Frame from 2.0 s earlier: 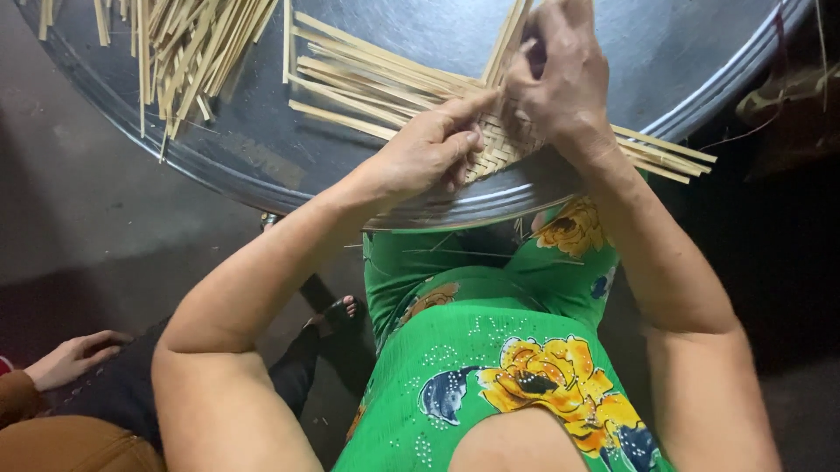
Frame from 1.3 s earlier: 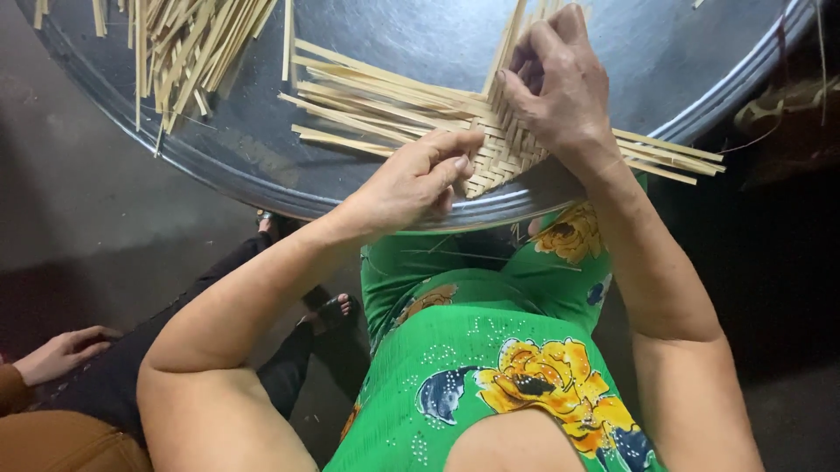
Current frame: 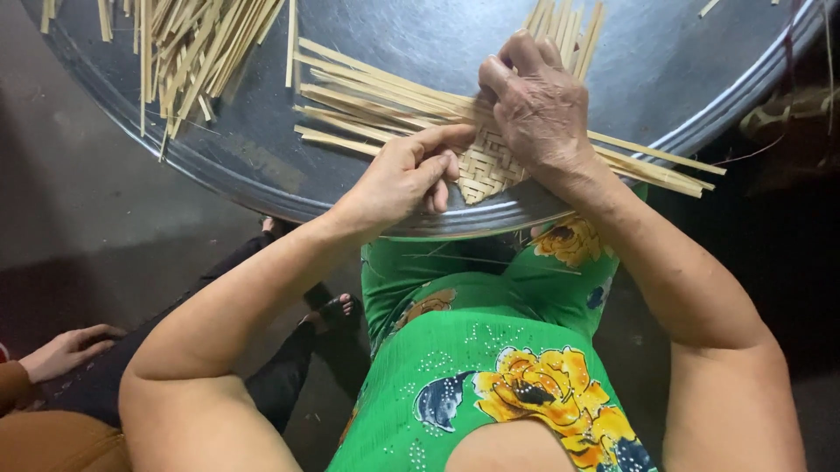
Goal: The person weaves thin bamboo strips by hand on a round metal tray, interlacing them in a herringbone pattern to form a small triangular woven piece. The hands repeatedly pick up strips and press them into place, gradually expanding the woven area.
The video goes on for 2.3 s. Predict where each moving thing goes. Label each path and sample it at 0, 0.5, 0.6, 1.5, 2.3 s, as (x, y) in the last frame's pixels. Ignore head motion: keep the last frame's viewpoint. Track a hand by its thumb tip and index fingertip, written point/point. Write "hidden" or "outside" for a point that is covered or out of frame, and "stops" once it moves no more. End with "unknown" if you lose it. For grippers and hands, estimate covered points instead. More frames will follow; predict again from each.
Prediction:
woven bamboo piece: (488, 155) (492, 146) (497, 146) (489, 137) (477, 125)
left hand: (450, 157)/(476, 131) (458, 168)/(472, 118) (459, 164)/(476, 124) (508, 32)/(505, 13) (484, 31)/(487, 5)
right hand: (505, 85)/(494, 84) (522, 57)/(507, 51) (537, 47)/(523, 41) (549, 49)/(551, 40) (499, 51)/(515, 52)

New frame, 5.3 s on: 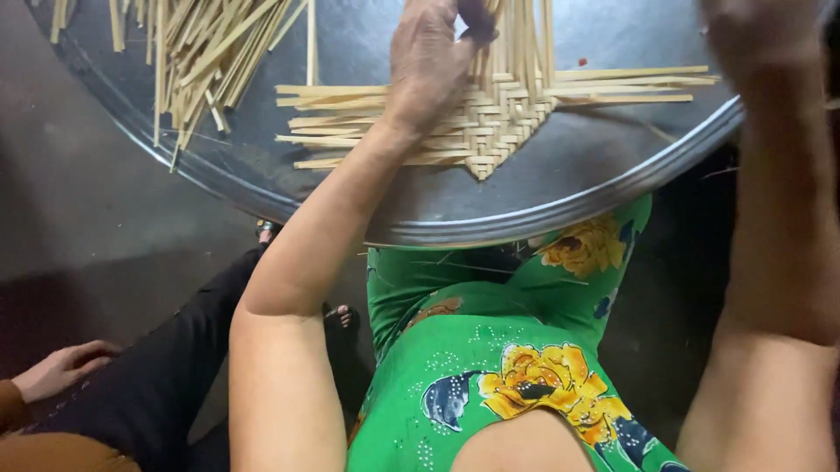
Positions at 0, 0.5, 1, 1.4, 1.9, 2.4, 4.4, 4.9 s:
thin bamboo strip: hidden hidden hidden (513, 20) (509, 30) (497, 71) (502, 75) (507, 71)
left hand: (492, 32)/(489, 28) (483, 35)/(473, 36) (483, 31)/(478, 25) (471, 34)/(469, 28) (467, 43)/(472, 9) (483, 51)/(453, 19) (492, 51)/(488, 52) (491, 48)/(488, 51)

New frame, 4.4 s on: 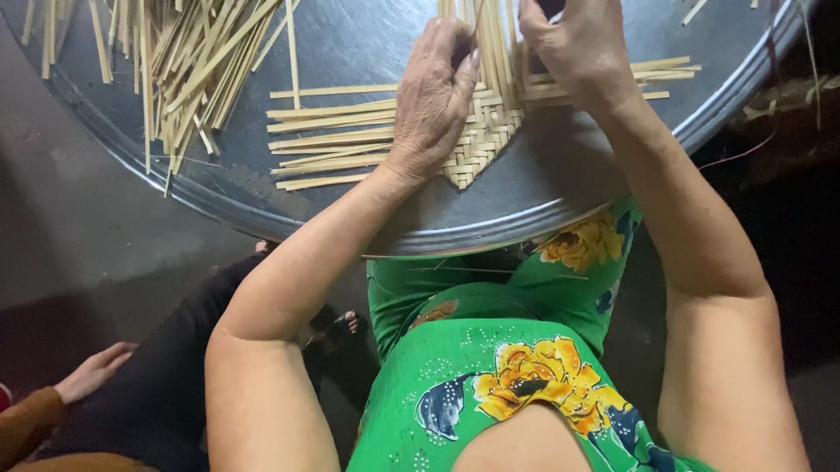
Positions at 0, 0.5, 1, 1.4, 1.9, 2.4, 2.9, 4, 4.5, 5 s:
left hand: (473, 54)/(469, 56) (471, 51)/(469, 54) (473, 47)/(474, 48) (476, 54)/(465, 60) (498, 105)/(480, 73) (501, 124)/(474, 84) (503, 119)/(475, 85) (489, 117)/(478, 76) (485, 60)/(484, 57) (488, 67)/(480, 68)

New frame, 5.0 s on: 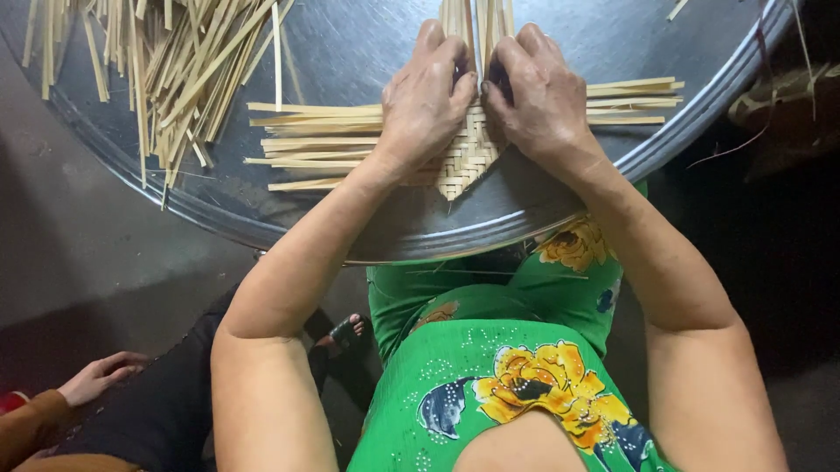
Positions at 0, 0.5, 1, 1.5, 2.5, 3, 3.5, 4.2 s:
left hand: (468, 73)/(461, 73) (441, 71)/(435, 75) (434, 78)/(432, 28) (454, 69)/(443, 65) (450, 67)/(434, 66) (454, 60)/(432, 52) (489, 84)/(477, 66) (489, 91)/(491, 65)
right hand: (487, 83)/(505, 69) (483, 78)/(490, 70) (470, 51)/(473, 36) (478, 44)/(479, 39) (484, 44)/(480, 37) (503, 135)/(511, 107) (516, 23)/(537, 33) (510, 62)/(529, 55)

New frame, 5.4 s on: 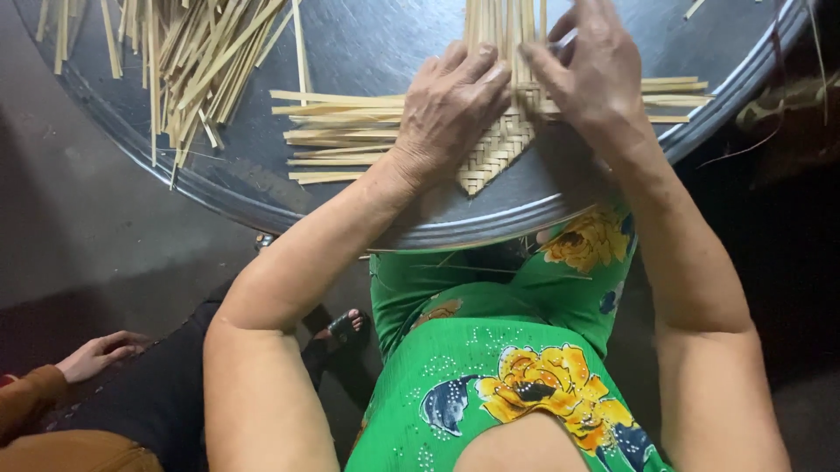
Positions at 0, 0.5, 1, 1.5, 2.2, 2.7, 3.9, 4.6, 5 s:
woven bamboo piece: (499, 138) (482, 137) (477, 140) (481, 133) (485, 132) stops
thin bamboo strip: hidden hidden hidden hidden (606, 8) (583, 160) (576, 91) (540, 68) (543, 67)
right hand: (527, 44)/(554, 34) (464, 91)/(469, 87) (467, 103)/(467, 90) (579, 50)/(583, 13) outside/(622, 0) outside (542, 49)/(522, 60) (558, 61)/(535, 59) (545, 71)/(529, 57)

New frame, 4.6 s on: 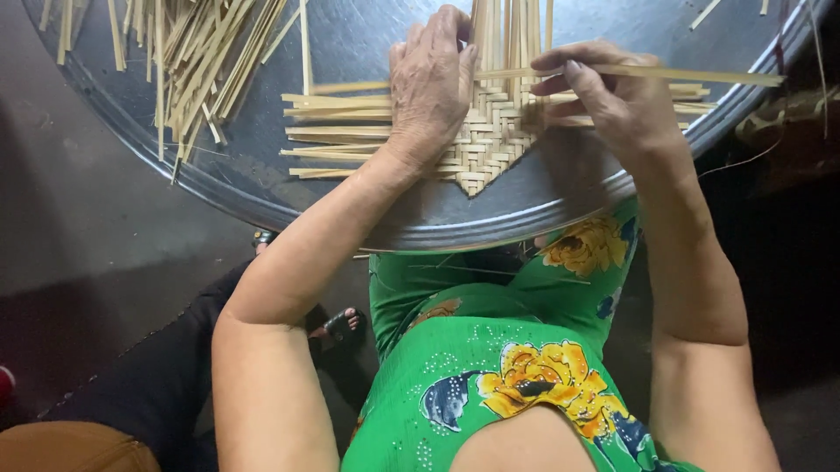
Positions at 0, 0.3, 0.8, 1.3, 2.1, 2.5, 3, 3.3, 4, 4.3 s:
thin bamboo strip: (549, 72) (552, 71) (507, 79) hidden hidden hidden (553, 62) (557, 61) (522, 91) (524, 88)
left hand: (471, 49)/(467, 31) (512, 72)/(516, 45) (498, 38)/(492, 52) (503, 38)/(495, 56) (501, 42)/(490, 50) (494, 50)/(481, 43) (498, 76)/(495, 70) (491, 62)/(493, 59) (501, 108)/(492, 63) (501, 108)/(493, 65)
right hand: (567, 66)/(544, 63) (554, 75)/(538, 60) (532, 1)/(519, 3) outside/(527, 8) (510, 23)/(524, 20) (520, 28)/(524, 20) (515, 50)/(530, 57) (559, 38)/(567, 23) (531, 88)/(545, 77) (541, 77)/(547, 74)

